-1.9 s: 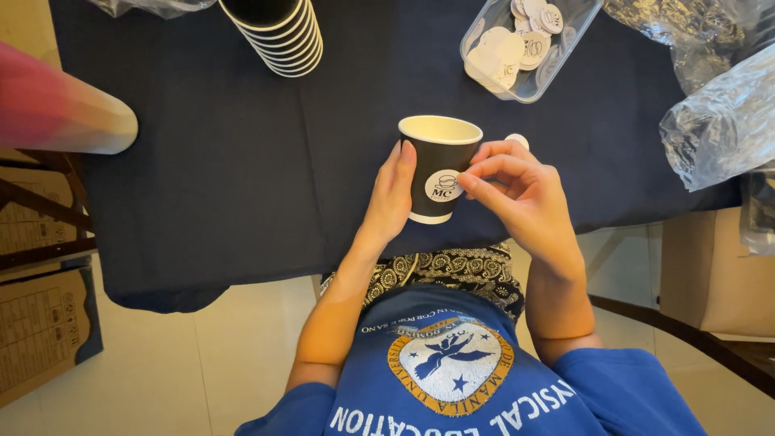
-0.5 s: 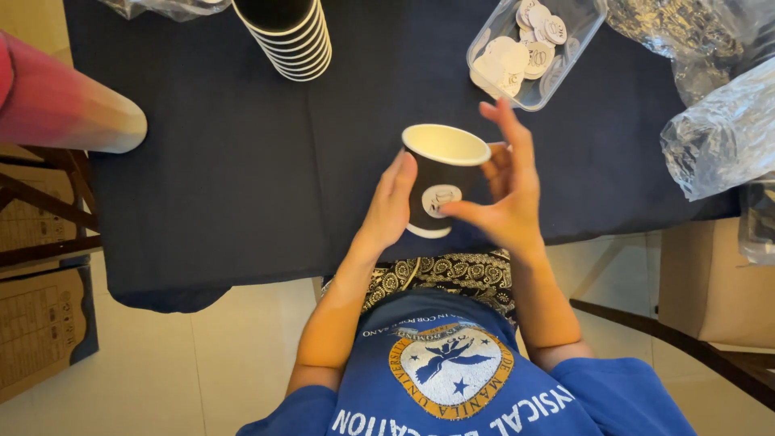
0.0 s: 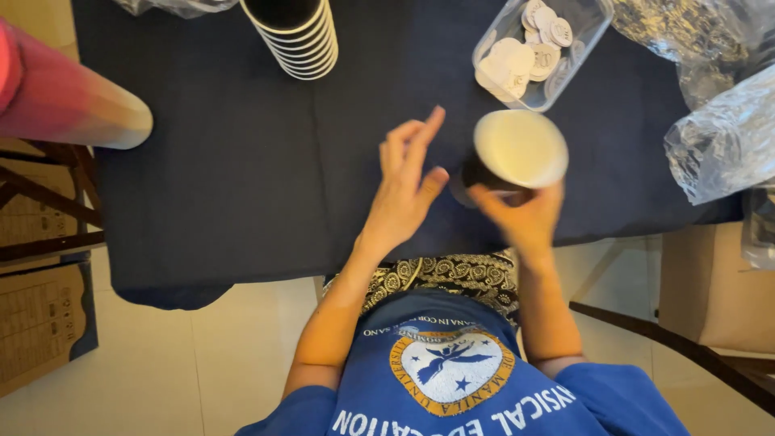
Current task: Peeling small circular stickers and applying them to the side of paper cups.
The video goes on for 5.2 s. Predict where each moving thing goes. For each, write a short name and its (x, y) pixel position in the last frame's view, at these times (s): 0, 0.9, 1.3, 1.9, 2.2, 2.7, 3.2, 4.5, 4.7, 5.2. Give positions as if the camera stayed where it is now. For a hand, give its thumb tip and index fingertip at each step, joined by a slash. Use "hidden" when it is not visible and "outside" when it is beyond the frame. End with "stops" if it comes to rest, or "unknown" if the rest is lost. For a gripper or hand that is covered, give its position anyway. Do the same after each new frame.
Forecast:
black paper cup: (511, 160) (629, 106) stops
round white logo sticker: (497, 181) (599, 135) stops
stack of black paper cups: (293, 29) (393, 76) (415, 133) (296, 27) (312, 21) stops
black paper cup: hidden (412, 64) (458, 137) (509, 97) (456, 87) (404, 93) (394, 85) stops
round white logo sticker: hidden hidden hidden hidden hidden hidden hidden (459, 184) (458, 175) (476, 172)
left hand: (442, 167)/(433, 119) (407, 111)/(353, 48) (440, 145)/(403, 91) (353, 42)/(264, 7) (391, 129)/(268, 78) (429, 122)/(375, 75) (405, 175)/(356, 126) (444, 178)/(443, 171) (453, 188)/(449, 171) (482, 196)/(485, 188)
right hand: (471, 190)/(530, 135) (386, 164)/(441, 97) (400, 156)/(471, 90) (510, 119)/(531, 57) (500, 96)/(455, 82) (499, 71)/(510, 47) (512, 57)/(520, 57) (463, 198)/(470, 196) (456, 196)/(459, 197) (475, 199)/(480, 192)

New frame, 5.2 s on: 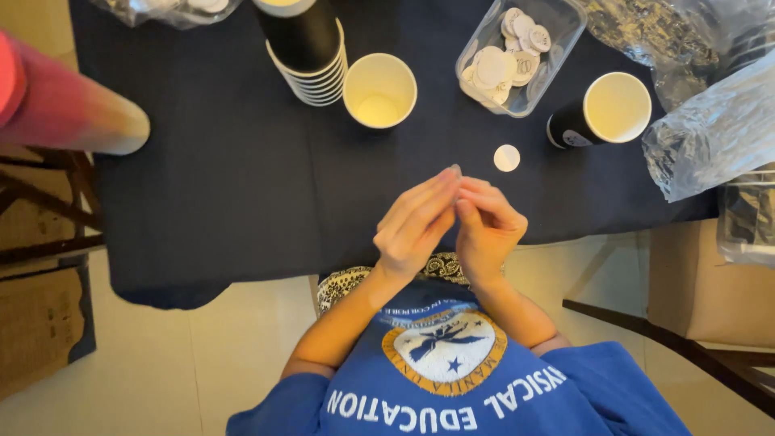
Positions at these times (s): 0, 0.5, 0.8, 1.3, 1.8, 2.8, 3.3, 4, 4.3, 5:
round white logo sticker: (455, 173) (454, 166) (447, 161) (450, 162) (449, 161) (441, 160) (443, 161) (437, 163) stops
left hand: (459, 196)/(460, 188) (456, 183)/(458, 171) (448, 177)/(448, 164) (454, 182)/(452, 169) (453, 178)/(450, 168) (442, 178)/(441, 163) (442, 180)/(442, 163) (437, 177)/(437, 160) stops
right hand: (456, 199)/(461, 192) (456, 191)/(458, 180) (449, 184)/(448, 173) (446, 189)/(447, 178) (451, 183)/(449, 177) (443, 187)/(443, 177) (444, 186)/(443, 176) (443, 180)/(436, 172) stops

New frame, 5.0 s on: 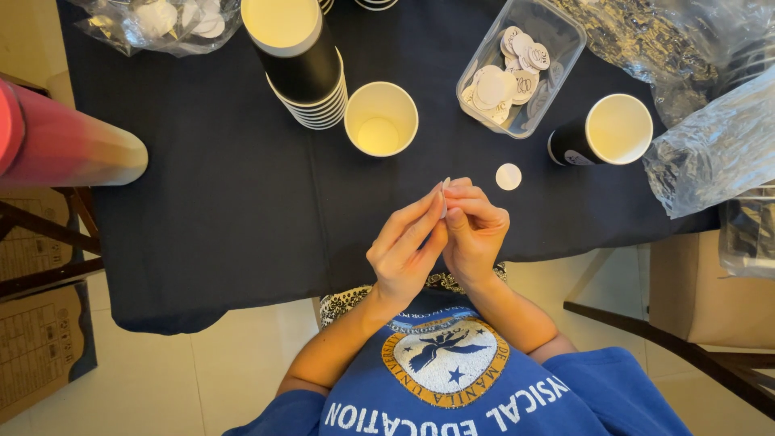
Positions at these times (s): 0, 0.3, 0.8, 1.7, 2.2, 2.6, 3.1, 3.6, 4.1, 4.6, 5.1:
round white logo sticker: (443, 194) (445, 195) (448, 196) (447, 196) (447, 198) (445, 200) (445, 206) (450, 208) stops
left hand: (445, 211)/(443, 197) (447, 212)/(445, 198) (450, 214)/(448, 200) (449, 213)/(448, 198) (449, 214)/(448, 202) (446, 215)/(445, 203) (445, 217)/(444, 206) (449, 222)/(450, 210) stops
right hand: (447, 207)/(441, 201) (449, 210)/(443, 201) (450, 215)/(446, 204) (451, 211)/(445, 204) (448, 217)/(445, 205) (444, 215)/(443, 209) (445, 216)/(442, 211) (450, 224)/(449, 211) (454, 218)/(448, 209) (452, 215)/(446, 210) (453, 223)/(450, 212)

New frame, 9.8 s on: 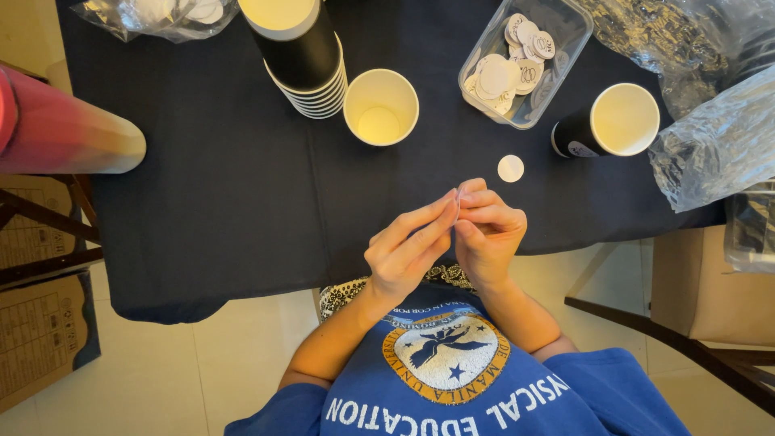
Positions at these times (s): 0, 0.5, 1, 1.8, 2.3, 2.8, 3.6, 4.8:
left hand: (452, 213)/(459, 207) (451, 213)/(458, 208) (449, 210)/(459, 199) (440, 212)/(457, 196) (444, 204)/(449, 186) (444, 211)/(454, 194) (450, 212)/(458, 194) (449, 227)/(453, 229)
right hand: (453, 223)/(457, 211) (452, 223)/(456, 209) (451, 219)/(456, 208) (450, 213)/(455, 209) (449, 215)/(454, 208) (450, 215)/(454, 208) (450, 203)/(457, 202) (484, 212)/(474, 216)

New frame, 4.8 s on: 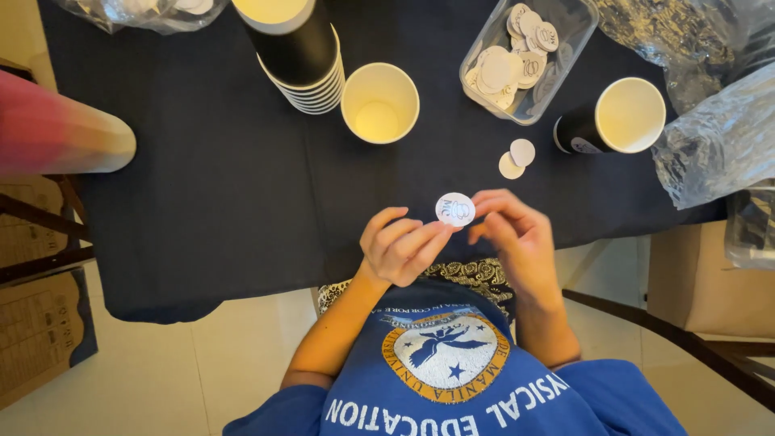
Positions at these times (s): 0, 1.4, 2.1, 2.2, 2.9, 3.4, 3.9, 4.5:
black paper cup: (380, 103) (389, 169) (436, 173) (444, 183) (458, 182) stops
round white logo sticker: (454, 210) (485, 243) (471, 233) (468, 236) (464, 221) (455, 205) (456, 199) (454, 194)
left hand: (449, 226)/(452, 228) (343, 149)/(418, 143) (418, 184)/(411, 139) (428, 224)/(418, 153) (434, 173)/(439, 147) (429, 171)/(432, 151) (420, 173)/(437, 154) (421, 174)/(436, 157)
right hand: (484, 209)/(473, 213) (493, 240)/(499, 240) (484, 236)/(496, 212) (481, 242)/(499, 218) (477, 223)/(487, 216) (473, 200)/(477, 194) (472, 196)/(474, 187) (463, 193)/(475, 180)

